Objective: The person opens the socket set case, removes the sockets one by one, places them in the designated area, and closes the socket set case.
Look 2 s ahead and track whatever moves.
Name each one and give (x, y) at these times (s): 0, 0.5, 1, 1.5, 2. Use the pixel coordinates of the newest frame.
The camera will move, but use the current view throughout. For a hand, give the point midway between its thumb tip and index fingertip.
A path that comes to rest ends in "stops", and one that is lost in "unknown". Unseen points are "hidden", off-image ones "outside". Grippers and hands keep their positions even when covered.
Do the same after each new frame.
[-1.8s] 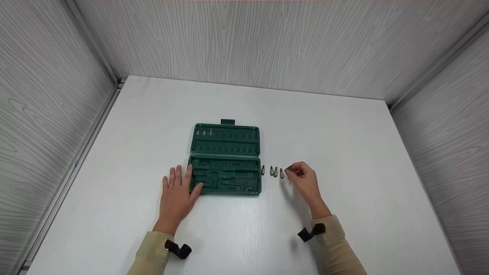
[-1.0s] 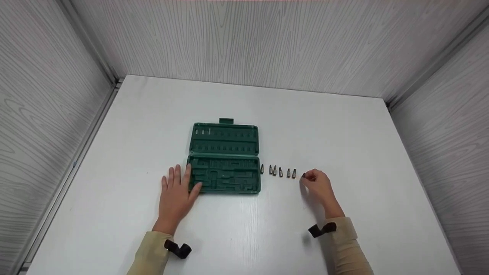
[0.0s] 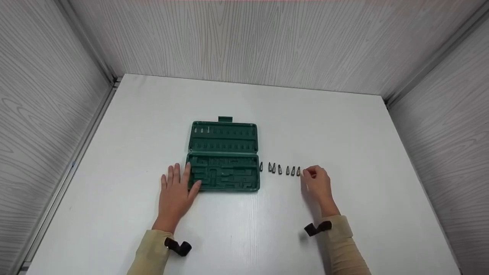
right hand: (302, 167) (285, 160) (252, 162) (226, 152) (212, 139)

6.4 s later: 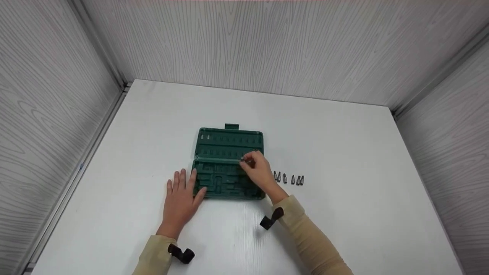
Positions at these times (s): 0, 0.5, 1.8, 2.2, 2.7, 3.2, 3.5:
small metal bit socket: (243, 160) (269, 170) (311, 181) stops
right hand: (239, 157) (266, 167) (307, 180) (308, 179) (311, 179) (292, 177) (275, 175)

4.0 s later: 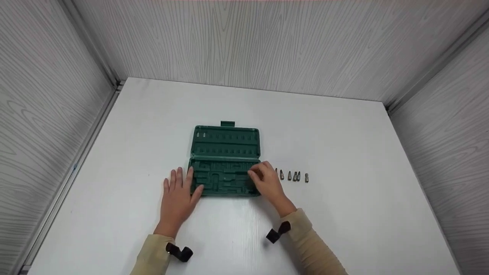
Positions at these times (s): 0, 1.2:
right hand: (246, 167) (203, 136)

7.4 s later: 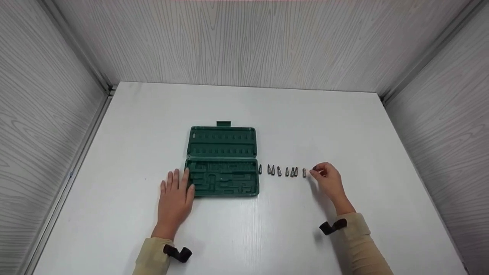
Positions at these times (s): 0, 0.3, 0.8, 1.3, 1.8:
right hand: (309, 167) (310, 170) (308, 169) (310, 167) (291, 164)

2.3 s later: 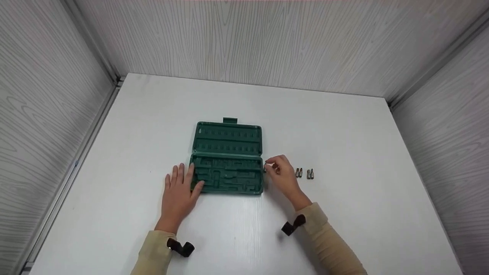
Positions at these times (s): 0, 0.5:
right hand: (262, 160) (229, 150)

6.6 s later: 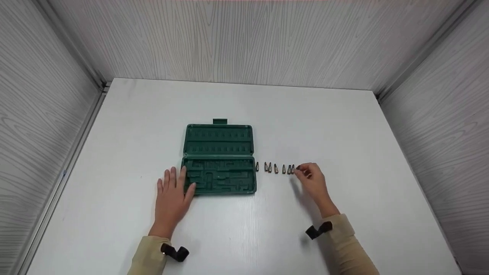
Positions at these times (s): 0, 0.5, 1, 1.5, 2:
small metal bit socket: (298, 168) (314, 172) stops
right hand: (293, 167) (311, 169) (311, 166) (302, 155) (274, 145)

